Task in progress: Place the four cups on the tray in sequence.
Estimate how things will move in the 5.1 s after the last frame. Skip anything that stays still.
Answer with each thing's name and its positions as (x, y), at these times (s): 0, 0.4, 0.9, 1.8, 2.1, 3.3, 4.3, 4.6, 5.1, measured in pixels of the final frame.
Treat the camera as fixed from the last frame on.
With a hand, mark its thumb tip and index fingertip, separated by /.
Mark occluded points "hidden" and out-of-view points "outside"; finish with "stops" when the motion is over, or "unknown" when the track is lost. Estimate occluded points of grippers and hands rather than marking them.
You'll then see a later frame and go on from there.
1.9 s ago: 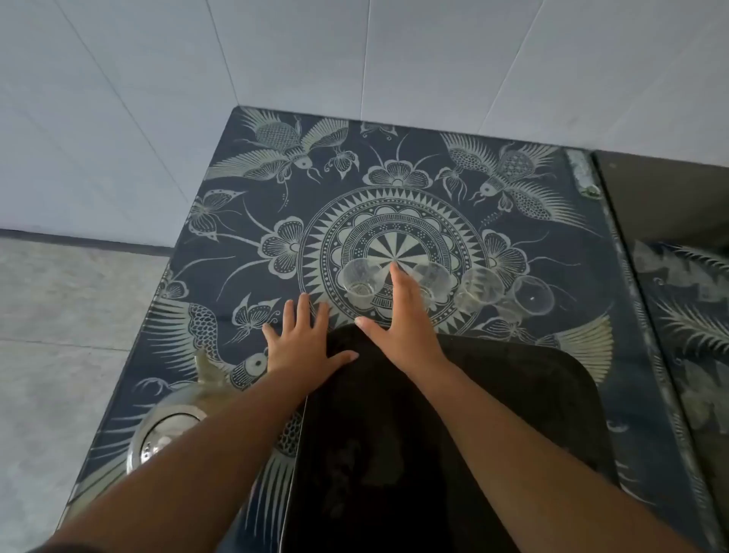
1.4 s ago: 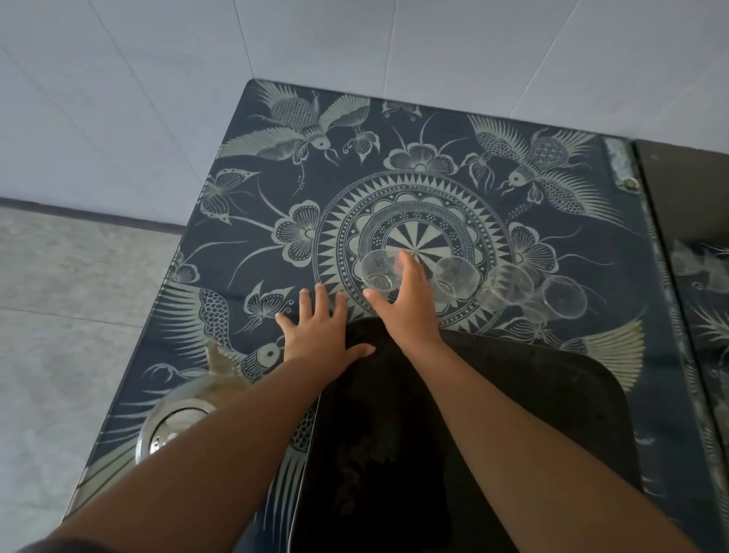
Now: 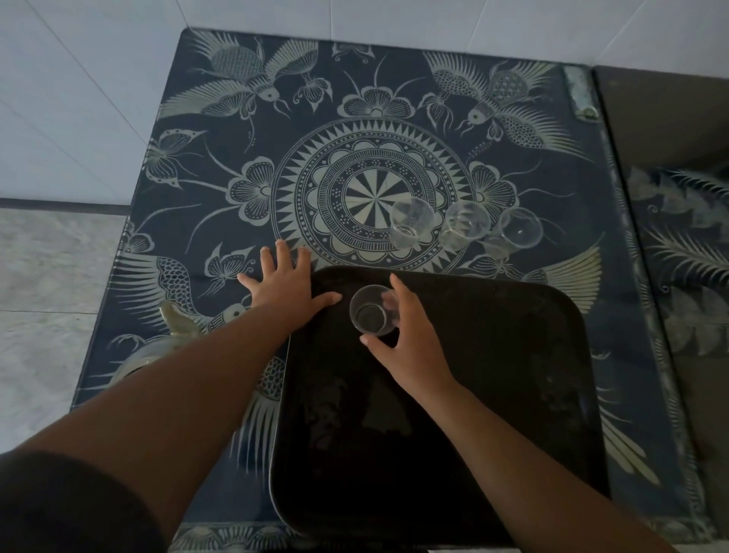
clear plastic cup: (410, 222) (410, 222) (410, 222) (421, 252) (436, 289) (440, 317) stops
clear plastic cup: (464, 226) (464, 226) (464, 226) (464, 226) (464, 226) (464, 226) (468, 216) (490, 235) (499, 315)
right hand: (362, 335)/(393, 274) (377, 331)/(412, 268) (401, 232)/(438, 181) (409, 269)/(426, 219) (424, 305)/(443, 252) (453, 275)/(474, 230) (454, 229)/(479, 191) (477, 251)/(502, 199) (486, 334)/(514, 282)

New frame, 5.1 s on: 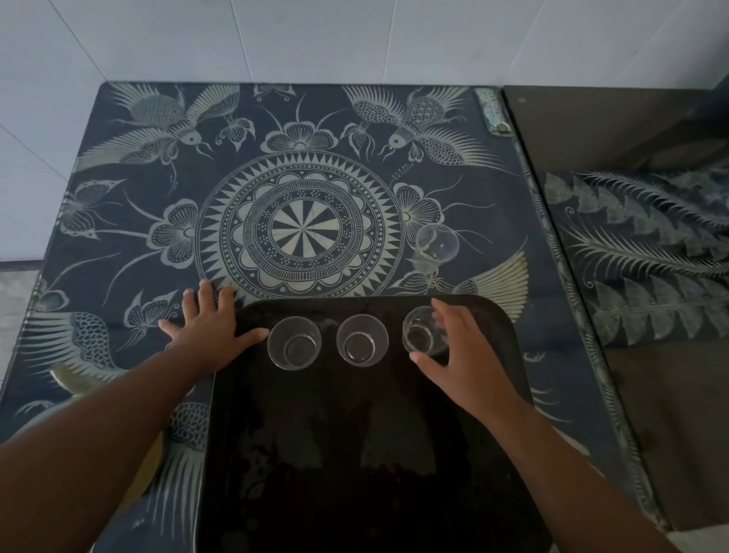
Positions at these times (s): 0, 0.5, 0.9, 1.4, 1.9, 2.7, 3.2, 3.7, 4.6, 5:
clear plastic cup: (434, 247) (434, 247) (434, 247) (434, 247) (435, 245) (481, 288) (487, 337) stops
left hand: (268, 328)/(227, 285) (268, 330)/(227, 284) (269, 330)/(227, 285) (268, 329)/(227, 284) (268, 329)/(227, 284) (266, 330)/(226, 285) (265, 330)/(227, 284) (267, 331)/(227, 285) (260, 354)/(227, 303) (261, 387)/(224, 342)
right hand: (410, 352)/(432, 297) (407, 363)/(434, 302) (429, 300)/(448, 259) (424, 257)/(457, 211) (421, 254)/(444, 223) (466, 301)/(493, 256) (472, 352)/(495, 307) (473, 353)/(499, 305) (490, 359)/(518, 302) (495, 378)/(525, 321)

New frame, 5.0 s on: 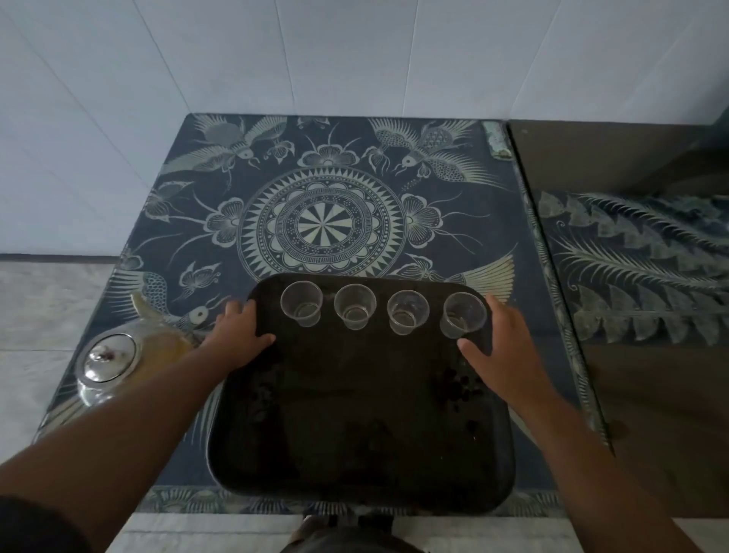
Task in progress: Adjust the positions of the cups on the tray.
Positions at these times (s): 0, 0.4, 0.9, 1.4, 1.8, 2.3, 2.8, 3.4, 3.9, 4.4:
clear plastic cup: (302, 303) (302, 303) (302, 303) (302, 303) (302, 303) (309, 302) (309, 303) (310, 305) (308, 319) (309, 323)
clear plastic cup: (354, 306) (354, 306) (354, 306) (354, 306) (354, 306) (349, 307) (344, 315) (312, 356) (282, 388) (270, 401)
left hand: (273, 340)/(250, 303) (304, 381)/(287, 349) (324, 379)/(315, 348) (313, 340)/(311, 315) (316, 310)/(312, 283) (313, 311)/(304, 271) (311, 318)/(305, 274) (311, 320)/(307, 276) (309, 337)/(309, 289) (308, 341)/(309, 290)
right hand: (460, 339)/(490, 295) (440, 381)/(467, 335) (381, 371)/(394, 335) (331, 339)/(341, 307) (333, 318)/(340, 270) (344, 319)/(342, 277) (340, 328)/(341, 285) (308, 376)/(316, 329) (278, 412)/(290, 357) (266, 428)/(283, 369)

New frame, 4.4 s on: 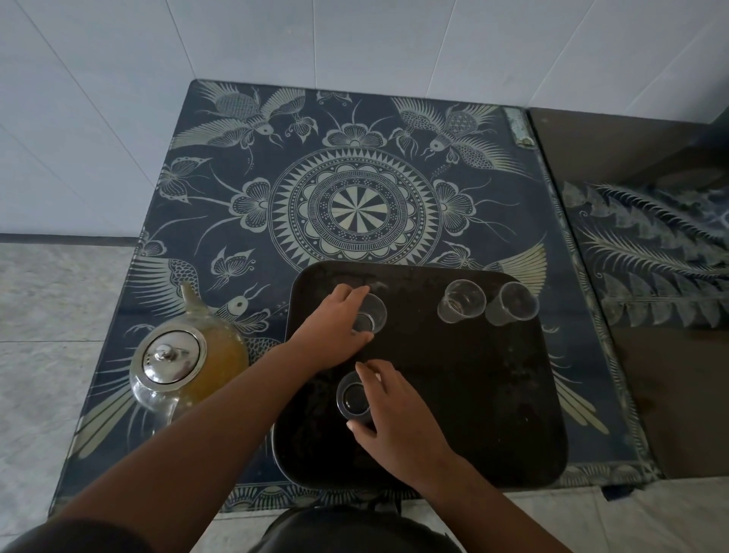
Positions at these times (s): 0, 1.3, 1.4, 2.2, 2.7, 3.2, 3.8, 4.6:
clear plastic cup: (461, 301) (461, 301) (461, 301) (464, 300) (466, 306) (468, 312) (469, 318) (467, 318)
clear plastic cup: (514, 303) (514, 303) (514, 303) (510, 302) (507, 325) (496, 363) (475, 392) (469, 397)
left hand: (371, 333)/(366, 280) (459, 320)/(443, 278) (469, 322)/(451, 278) (476, 321)/(454, 279) (475, 328)/(460, 279) (480, 333)/(464, 281) (478, 338)/(464, 288) (471, 340)/(454, 285)
right hand: (345, 423)/(356, 362) (497, 333)/(494, 310) (508, 327)/(506, 301) (507, 317)/(508, 276) (502, 339)/(507, 297) (490, 378)/(497, 333) (465, 410)/(474, 360) (462, 417)/(477, 359)

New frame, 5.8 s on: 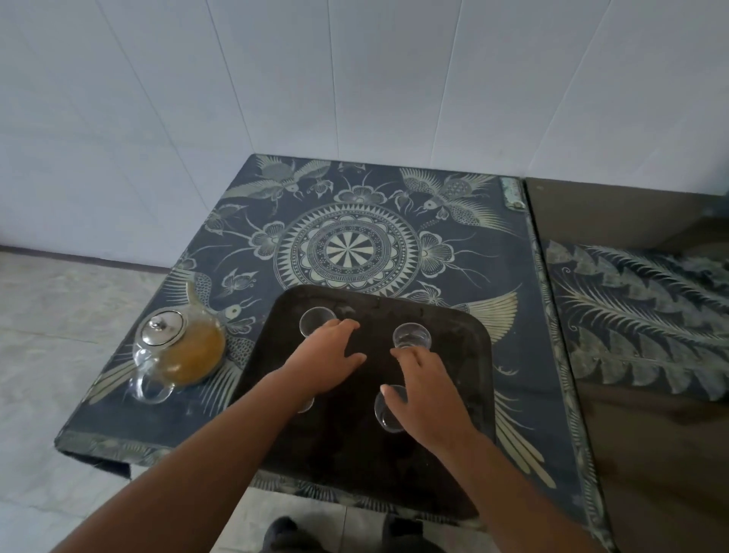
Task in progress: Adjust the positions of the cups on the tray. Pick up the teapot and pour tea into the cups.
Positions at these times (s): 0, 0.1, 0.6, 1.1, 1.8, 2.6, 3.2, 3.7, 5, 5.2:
glass teapot with metal lid: (179, 344) (179, 344) (179, 344) (179, 344) (179, 344) (182, 342) (188, 347) (193, 370) (315, 479) (315, 477)
left hand: (366, 355)/(358, 319) (356, 352)/(351, 318) (206, 353)/(213, 332) (117, 368)/(125, 345) (138, 317)/(145, 310) (191, 299)/(204, 302) (197, 305)/(202, 314) (202, 315)/(204, 328) (301, 426)/(308, 440) (302, 426)/(314, 436)
right hand: (382, 382)/(391, 346) (375, 375)/(385, 341) (244, 367)/(261, 336) (142, 386)/(158, 352) (154, 367)/(188, 346) (159, 344)/(206, 342) (163, 338)/(227, 349) (160, 365)/(246, 369) (309, 458)/(378, 462) (301, 451)/(377, 461)

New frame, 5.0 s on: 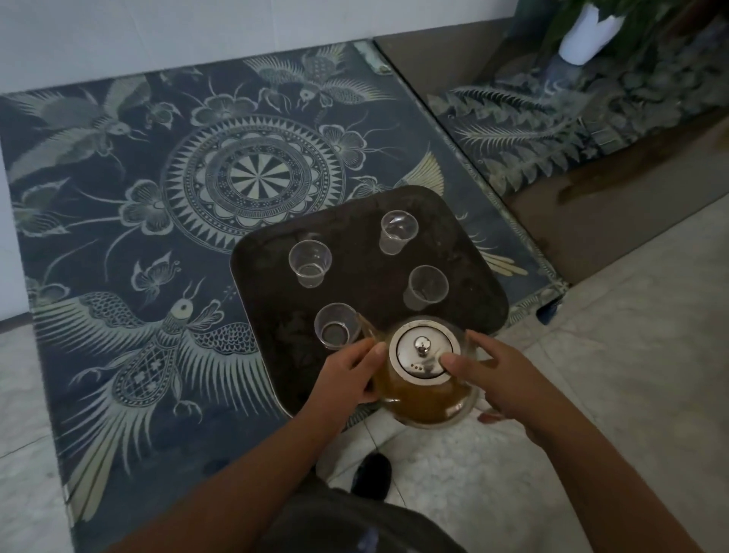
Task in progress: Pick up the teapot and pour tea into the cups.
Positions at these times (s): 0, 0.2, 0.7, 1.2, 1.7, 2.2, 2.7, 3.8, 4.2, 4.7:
glass teapot with metal lid: (424, 372) (421, 371) (426, 371) (424, 370) (426, 367) (428, 365) (430, 364) (434, 359) (433, 359) (428, 368)
right hand: (438, 351)/(462, 324) (432, 350)/(460, 324) (426, 343)/(466, 319) (417, 336)/(460, 316) (411, 331)/(457, 308) (409, 326)/(458, 304) (406, 325)/(455, 302) (408, 320)/(455, 299) (405, 320)/(454, 300) (407, 329)/(456, 306)

